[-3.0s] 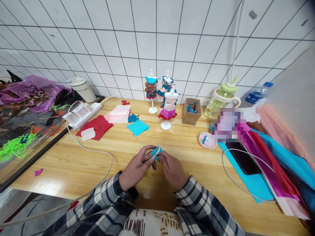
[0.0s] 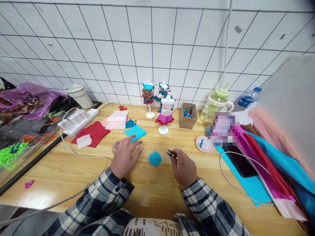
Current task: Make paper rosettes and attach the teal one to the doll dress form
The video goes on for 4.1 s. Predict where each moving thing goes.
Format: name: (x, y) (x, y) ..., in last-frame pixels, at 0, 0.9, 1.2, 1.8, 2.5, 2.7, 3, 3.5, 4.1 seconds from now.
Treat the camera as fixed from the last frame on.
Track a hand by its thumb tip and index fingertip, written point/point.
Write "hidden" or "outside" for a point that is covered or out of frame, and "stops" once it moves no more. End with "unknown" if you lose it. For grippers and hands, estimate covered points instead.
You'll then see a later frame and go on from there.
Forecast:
teal paper rosette: (155, 159) (155, 158) (155, 158) (155, 159) (154, 159) (153, 159) (154, 158) (154, 158) (158, 153)
black thread snips: (173, 155) (167, 155) (167, 155) (179, 151) (181, 152) stops
left hand: (142, 148)/(143, 143) (159, 154)/(158, 157) (158, 153)/(158, 152) (159, 154)/(159, 154) (159, 157)/(160, 157) (160, 157)/(160, 157) (153, 151)/(154, 147) (147, 144)/(147, 140) (157, 157)/(157, 153)
right hand: (172, 156)/(172, 153) (168, 157)/(167, 155) (168, 157)/(168, 154) (178, 152)/(178, 149) (162, 155)/(161, 154) (162, 157)/(161, 158) (168, 154)/(165, 155) (162, 155)/(167, 137) (165, 152)/(179, 138)

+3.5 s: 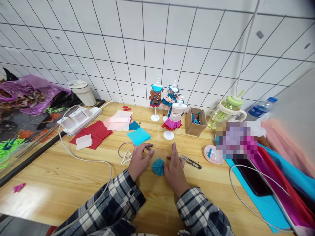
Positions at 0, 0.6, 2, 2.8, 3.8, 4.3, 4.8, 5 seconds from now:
teal paper rosette: (158, 167) (164, 161) (163, 165) (162, 167) (164, 163) (160, 160) (171, 162) (167, 164)
left hand: (152, 150)/(152, 146) (163, 166)/(163, 161) (164, 166)/(164, 166) (163, 167)/(163, 166) (164, 167)/(164, 167) (159, 159)/(162, 160) (161, 160)/(162, 162) (165, 168)/(164, 162)
right hand: (167, 163)/(175, 145) (173, 161)/(188, 146) (168, 170)/(166, 165) (169, 170)/(165, 167) (168, 168)/(165, 166) (172, 169)/(164, 161) (173, 163)/(172, 162) (168, 164)/(168, 165)

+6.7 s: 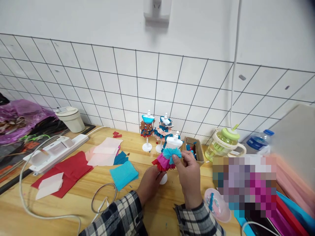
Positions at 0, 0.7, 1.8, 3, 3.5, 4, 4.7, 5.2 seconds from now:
teal paper rosette: (172, 155) (172, 157) (176, 158) (164, 153) (164, 153) (167, 161) (170, 162) (171, 165)
doll dress form with pink skirt: (167, 158) (168, 162) (172, 163) (164, 160) (163, 160) (164, 166) (167, 165) (167, 166)
left hand: (165, 172)/(168, 169) (164, 175)/(166, 174) (166, 178)/(167, 177) (161, 175)/(159, 174) (161, 175)/(159, 175) (163, 181)/(163, 176) stops
right hand: (174, 155)/(173, 156) (173, 157)/(184, 146) (179, 163)/(179, 154) (184, 216)/(177, 212) (183, 217)/(177, 212) (173, 170)/(185, 159) (176, 166)/(183, 157) (169, 174)/(188, 160)

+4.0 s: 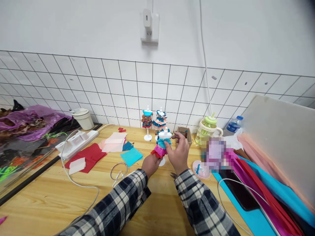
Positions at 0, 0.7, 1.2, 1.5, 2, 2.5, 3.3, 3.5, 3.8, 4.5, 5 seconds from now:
wire coil with white tie: (119, 172) (119, 172) (119, 172) (119, 172) (119, 172) (119, 172) (129, 174) (118, 169) (124, 167) (107, 159) (121, 163)
teal paper square: (132, 157) (132, 157) (132, 157) (132, 157) (132, 157) (132, 157) (132, 157) (132, 157) (132, 157) (155, 165) (141, 165)
left hand: (162, 158)/(162, 156) (162, 159)/(162, 158) (163, 159)/(162, 158) (162, 159)/(162, 158) (162, 158)/(161, 158) (151, 165)/(152, 161) (126, 177)/(126, 180) (115, 173)/(116, 173) (118, 173)/(117, 170) (107, 164)/(108, 161) (107, 168)/(111, 157)
right hand: (166, 141)/(174, 134) (168, 139)/(173, 133) (164, 145)/(176, 135) (164, 147)/(175, 136) (171, 155)/(178, 144) (179, 177)/(176, 172) (177, 180)/(178, 178) (178, 179)/(178, 176) (151, 182)/(146, 174) (149, 173)/(147, 173) (142, 178)/(139, 172)

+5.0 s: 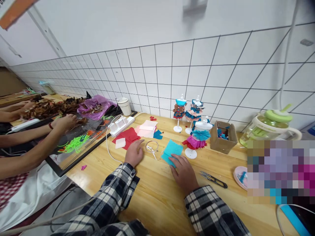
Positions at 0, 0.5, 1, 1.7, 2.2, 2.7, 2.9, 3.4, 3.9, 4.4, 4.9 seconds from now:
teal paper rosette: (201, 135) (201, 135) (201, 135) (201, 135) (201, 135) (201, 135) (201, 135) (202, 135) (202, 159) (197, 175) (198, 187)
teal paper square: (172, 153) (173, 144) stops
small red paper piece: hidden (127, 137) (186, 169) (191, 174) (191, 175) (190, 175) (196, 172) stops
left hand: (141, 148)/(144, 140) (132, 137)/(132, 138) (177, 172)/(178, 165) (183, 173)/(182, 172) (182, 173)/(181, 173) (181, 173)/(182, 165) (187, 154)/(186, 146) (191, 150)/(193, 151) (185, 149)/(187, 148) (198, 172)/(195, 178) (195, 184)/(195, 177)
right hand: (171, 166)/(168, 158) (182, 174)/(176, 171) (184, 177)/(187, 161) (186, 173)/(183, 172) (187, 172)/(185, 171) (200, 162)/(203, 154) (206, 142)/(214, 137) (201, 137)/(203, 138) (204, 157)/(204, 157) (201, 176)/(200, 180) (199, 190)/(198, 187)

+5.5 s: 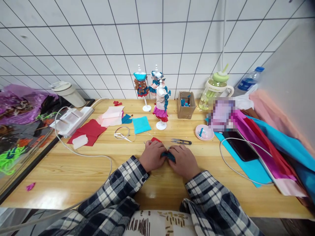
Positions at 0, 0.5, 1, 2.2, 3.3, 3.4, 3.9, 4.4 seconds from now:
teal paper rosette: (168, 156) (169, 156) (167, 158) (170, 156) (165, 153) (165, 153) (168, 145) (171, 121)
left hand: (166, 157)/(167, 155) (166, 157)/(168, 152) (166, 157)/(167, 155) (162, 154)/(165, 154) (163, 151)/(161, 152) (162, 151)/(161, 152) (156, 140)/(157, 139) (164, 124)/(166, 127)
right hand: (169, 158)/(168, 153) (170, 159)/(169, 152) (173, 158)/(173, 157) (175, 157)/(172, 155) (167, 155)/(168, 154) (167, 154)/(168, 154) (169, 145)/(170, 144) (173, 121)/(172, 120)

